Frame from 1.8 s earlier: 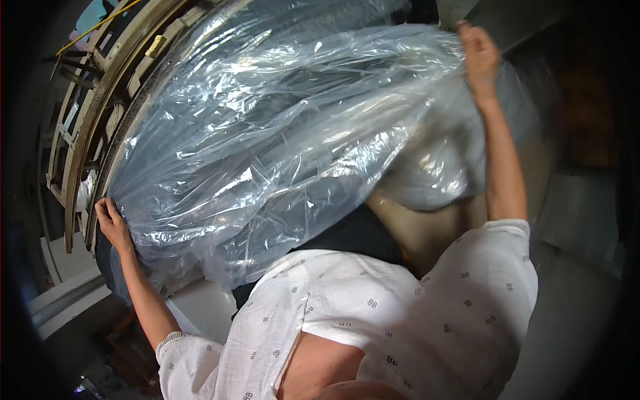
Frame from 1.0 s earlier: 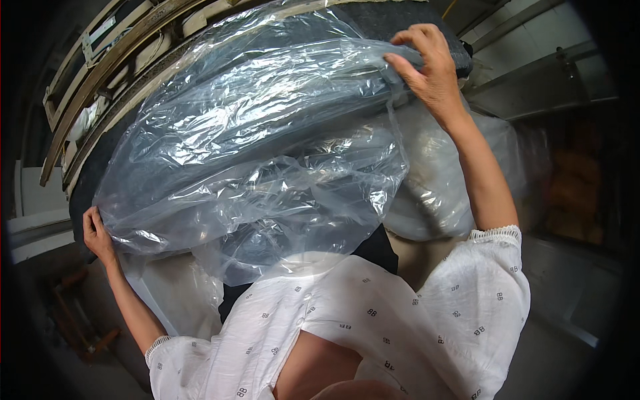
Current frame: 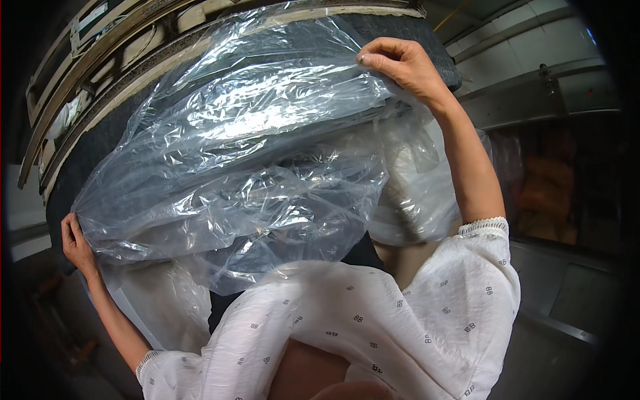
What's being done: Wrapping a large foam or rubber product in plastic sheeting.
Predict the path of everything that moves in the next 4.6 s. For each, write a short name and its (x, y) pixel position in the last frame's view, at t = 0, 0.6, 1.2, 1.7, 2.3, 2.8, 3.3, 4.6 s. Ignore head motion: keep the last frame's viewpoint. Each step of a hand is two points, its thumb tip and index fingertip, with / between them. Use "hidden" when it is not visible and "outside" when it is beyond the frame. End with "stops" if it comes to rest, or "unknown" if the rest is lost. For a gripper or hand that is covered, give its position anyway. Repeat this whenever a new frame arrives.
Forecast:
large clear plastic bag: (245, 155) (228, 176) (226, 207) (208, 205) (207, 159) (211, 147) (197, 153) (243, 256)
left hand: (71, 219)/(72, 215) (77, 281)/(72, 273) (136, 331)/(133, 327) (107, 306)/(107, 299) (50, 160)/(52, 155) (56, 154)/(55, 158) (39, 182)/(44, 179) (262, 213)/(272, 200)
right hand: (365, 61)/(364, 61) (295, 40)/(292, 35) (244, 38)/(258, 28) (231, 18)/(233, 20) outside outside (327, 8)/(342, 14) (295, 214)/(268, 195)

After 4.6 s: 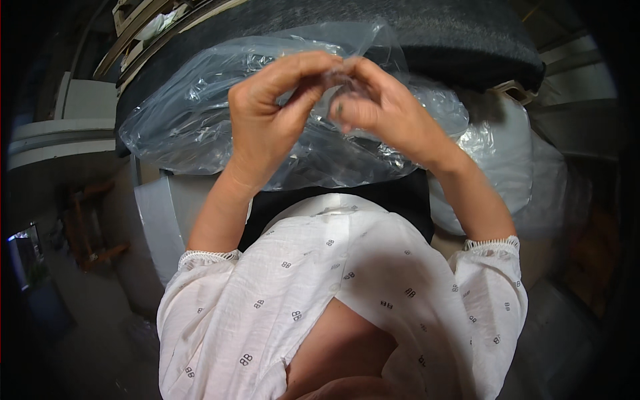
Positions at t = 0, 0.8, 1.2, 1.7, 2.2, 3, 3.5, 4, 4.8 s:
large clear plastic bag: (290, 115) (379, 103) (325, 124) (378, 64) (316, 77) (276, 100) (333, 92) (376, 93) (343, 94)
left hand: (320, 84)/(330, 66) (158, 70)/(157, 67) (109, 127)/(109, 126) (123, 117)/(120, 118) (132, 102)/(128, 104) (111, 99)/(111, 99) (122, 89)/(121, 89) (134, 81)/(134, 81) (114, 135)/(112, 136)

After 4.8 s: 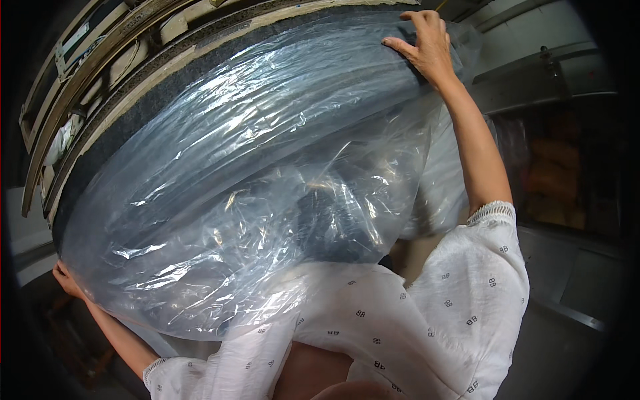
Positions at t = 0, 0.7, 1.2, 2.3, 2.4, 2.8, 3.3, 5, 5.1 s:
large clear plastic bag: (260, 180) (252, 182) (229, 181) (196, 154) (197, 156) (189, 159) (159, 188) (258, 155) (250, 155)
left hand: (58, 262)/(56, 261) (57, 312)/(54, 305) (53, 285)/(53, 279) (54, 186)/(53, 192) (50, 195)/(52, 197) (46, 210)/(49, 208) (46, 257)/(44, 250) (95, 177)/(94, 181) (85, 191)/(84, 195)
right hand: (392, 33)/(408, 15) (365, 27)/(367, 24) outside outside outside outside (444, 34)/(450, 31) (391, 48)/(402, 28) (382, 55)/(392, 31)

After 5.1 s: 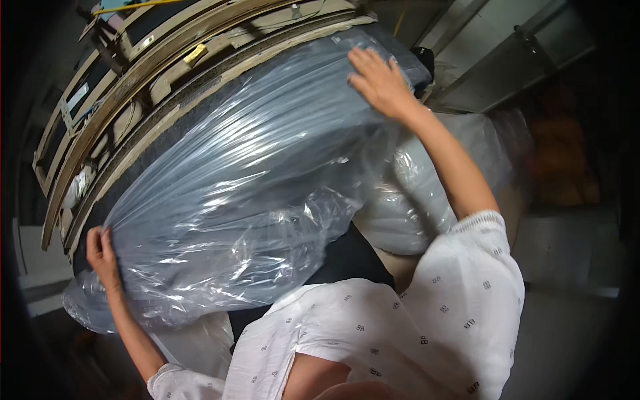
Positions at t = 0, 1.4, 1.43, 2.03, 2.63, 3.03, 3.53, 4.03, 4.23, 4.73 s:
large clear plastic bag: (250, 190) (218, 188) (219, 186) (223, 191) (202, 221) (259, 191) (176, 384) outside stops
left hand: (105, 230)/(104, 233) (75, 213)/(76, 212) (74, 209)/(75, 209) (71, 220)/(74, 225) (108, 280)/(109, 276) (223, 243)/(226, 240) outside (160, 399)/outside (187, 285)/(173, 279) (237, 330)/(234, 327)
right hand: (356, 79)/(361, 54) (316, 21)/(321, 20) (316, 20)/(320, 19) (327, 10)/(340, 12) (361, 31)/(367, 41) (365, 29)/(369, 33) (366, 26)/(372, 24) (386, 17)/(390, 18) (383, 24)/(395, 23) (422, 53)/(431, 47)

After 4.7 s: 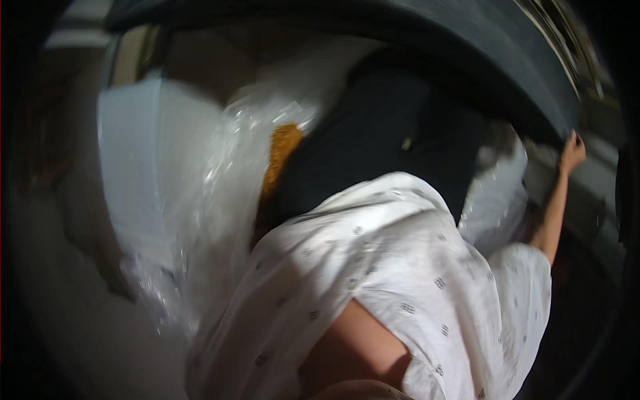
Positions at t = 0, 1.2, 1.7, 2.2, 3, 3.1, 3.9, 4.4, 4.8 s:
large clear plastic sheet: hidden (473, 164) (502, 197) (511, 202) (437, 84) (447, 84) (385, 51) (381, 47) (380, 17)
large clear plastic sheet: hidden hidden hidden hidden hidden hidden (99, 176) (99, 176) (82, 240)
left hand: (235, 174)/(230, 169) outside (525, 159)/(536, 154) (494, 181)/(488, 174) unknown
right hand: (573, 131)/(576, 134) (479, 171)/(479, 170) (524, 185)/(522, 183) (577, 199)/(577, 195) (548, 107)/(559, 107) (546, 104)/(558, 103) (561, 94)/(564, 87) (539, 59)/(542, 45) (550, 52)/(548, 38)

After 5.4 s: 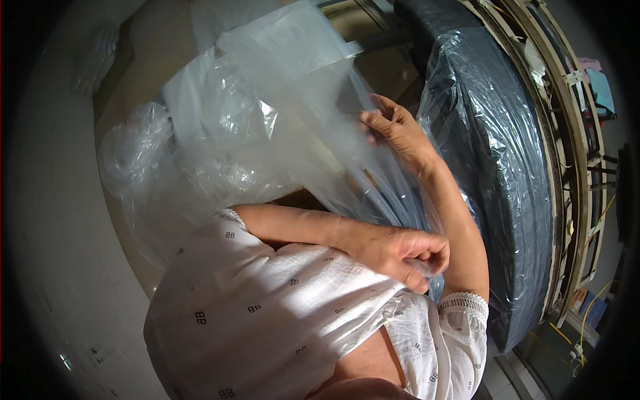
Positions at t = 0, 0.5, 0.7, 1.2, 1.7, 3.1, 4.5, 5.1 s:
large clear plastic sheet: (300, 135) (341, 124) (390, 208) (435, 337) (451, 296) (435, 171) (469, 192) (489, 269)
left hand: (426, 272)/(435, 259) (437, 211)/(444, 206) (458, 365)/(471, 366) (508, 272)/(505, 267) (527, 311)/(529, 303) (442, 25)/(434, 17) (466, 12)/(461, 9) outside
right hand: (375, 113)/(369, 107) (463, 122)/(444, 120) (419, 190)/(399, 168) outside (507, 335)/(519, 332) (515, 314)/(507, 327) (474, 330)/(481, 327) (492, 339)/(489, 335)

